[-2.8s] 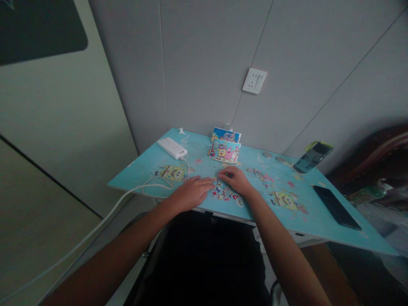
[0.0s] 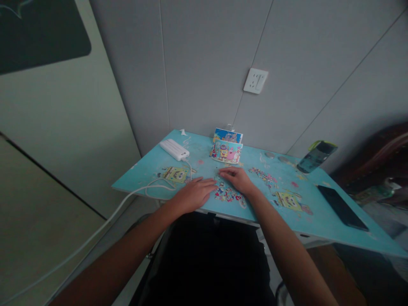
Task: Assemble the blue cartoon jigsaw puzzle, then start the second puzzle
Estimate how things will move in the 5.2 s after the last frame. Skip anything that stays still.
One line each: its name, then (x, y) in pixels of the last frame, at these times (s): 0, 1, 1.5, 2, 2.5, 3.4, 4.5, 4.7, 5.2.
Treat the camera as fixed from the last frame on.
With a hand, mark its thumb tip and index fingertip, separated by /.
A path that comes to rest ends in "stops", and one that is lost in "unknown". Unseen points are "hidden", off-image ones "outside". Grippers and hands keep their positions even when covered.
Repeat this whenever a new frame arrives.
small jigsaw piece: hidden hidden hidden (225, 173) (237, 165) hidden hidden hidden hidden
right hand: (222, 173)/(220, 171) (226, 176)/(226, 174) (226, 176)/(225, 173) (226, 175)/(223, 171) (239, 166)/(237, 164) (231, 170)/(233, 168) (237, 164)/(234, 163) (228, 173)/(226, 172) (233, 177)/(232, 174)

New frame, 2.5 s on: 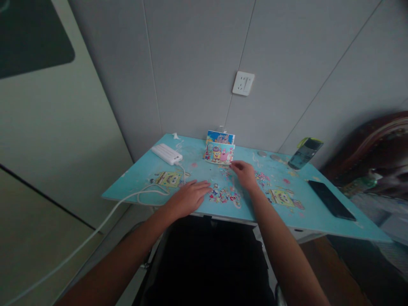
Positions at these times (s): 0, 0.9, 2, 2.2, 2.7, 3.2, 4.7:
right hand: (232, 166)/(230, 165) (224, 171)/(227, 169) (229, 165)/(227, 164) (221, 173)/(219, 173) (226, 177)/(225, 174) (227, 178)/(226, 178) (226, 173)/(226, 174)

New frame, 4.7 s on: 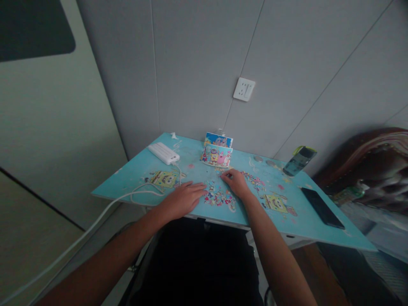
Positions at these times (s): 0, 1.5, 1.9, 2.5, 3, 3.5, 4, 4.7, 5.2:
right hand: (223, 177)/(223, 177) (240, 175)/(239, 175) (229, 179)/(231, 180) (226, 179)/(225, 181) (227, 179)/(227, 176) (229, 176)/(228, 176) (227, 179)/(225, 178) (224, 174)/(225, 172) (229, 172)/(228, 169)

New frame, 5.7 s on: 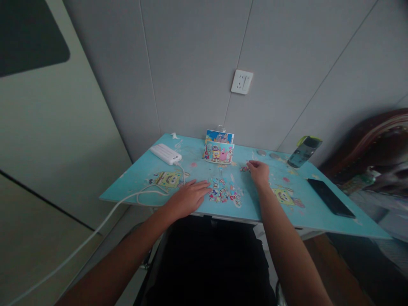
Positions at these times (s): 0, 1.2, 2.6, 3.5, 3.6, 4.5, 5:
right hand: (249, 163)/(249, 163) (249, 166)/(247, 164) (229, 172)/(227, 170) (234, 148)/(231, 146) (234, 149)/(232, 147) (234, 153)/(234, 153) (233, 153)/(234, 154)

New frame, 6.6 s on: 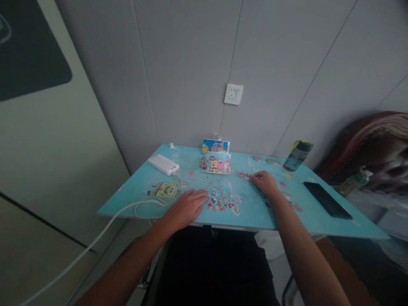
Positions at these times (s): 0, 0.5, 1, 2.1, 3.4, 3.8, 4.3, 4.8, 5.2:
right hand: (252, 176)/(253, 178) (239, 180)/(236, 173) (250, 179)/(248, 176) (235, 183)/(231, 180) (256, 180)/(255, 181) stops

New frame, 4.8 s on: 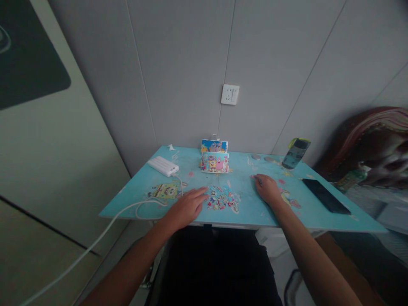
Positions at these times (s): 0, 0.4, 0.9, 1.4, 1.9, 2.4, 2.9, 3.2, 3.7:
left hand: (201, 203)/(210, 198) (201, 203)/(210, 196) (200, 200)/(207, 191) (199, 199)/(206, 192) (202, 205)/(211, 201) (198, 200)/(207, 193) (203, 189)/(202, 183) (208, 183)/(207, 179) (207, 181)/(207, 177)
right hand: (257, 181)/(254, 177) (256, 181)/(253, 178) (256, 181)/(253, 179) (256, 181)/(252, 179) (211, 190)/(208, 184) (212, 188)/(210, 187) (210, 184)/(210, 184) (211, 181)/(209, 178) (209, 184)/(207, 179)

